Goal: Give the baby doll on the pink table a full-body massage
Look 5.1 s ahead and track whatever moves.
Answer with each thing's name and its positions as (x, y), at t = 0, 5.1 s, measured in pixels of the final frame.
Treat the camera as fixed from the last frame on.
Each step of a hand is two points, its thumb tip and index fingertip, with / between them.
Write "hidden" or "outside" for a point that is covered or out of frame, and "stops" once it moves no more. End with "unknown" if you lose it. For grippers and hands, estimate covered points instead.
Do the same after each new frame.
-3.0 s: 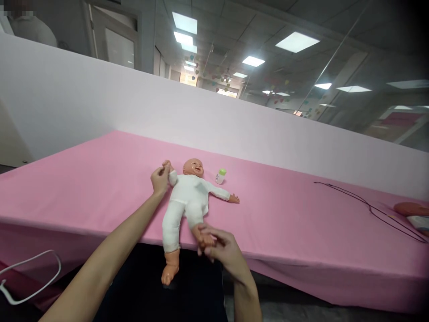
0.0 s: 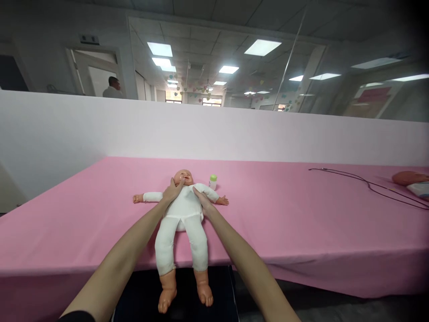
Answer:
left hand: (185, 178)/(174, 179) (203, 166)/(210, 170)
right hand: (191, 188)/(190, 191) (202, 178)/(202, 170)

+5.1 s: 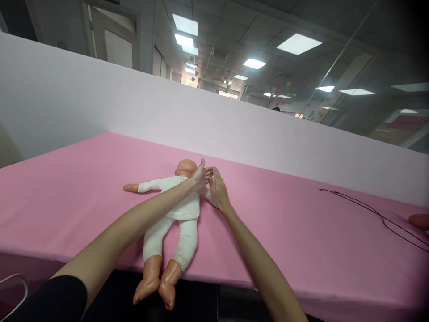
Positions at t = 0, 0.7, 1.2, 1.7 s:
right hand: (208, 177)/(209, 167) (168, 172)/(177, 153) (190, 173)/(188, 169) (188, 184)/(187, 182)

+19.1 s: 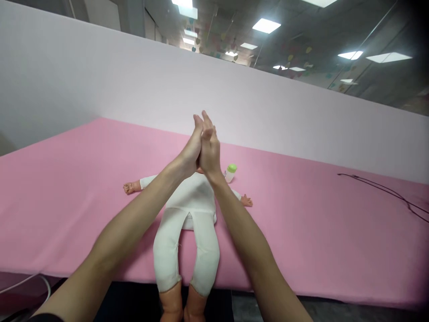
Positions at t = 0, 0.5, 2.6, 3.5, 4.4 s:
left hand: (198, 110)/(216, 116) (196, 148)/(193, 155) unknown
right hand: (204, 130)/(197, 113) (201, 153)/(199, 157) (206, 160)/(202, 154) (202, 169)/(199, 153) (240, 194)/(251, 203)

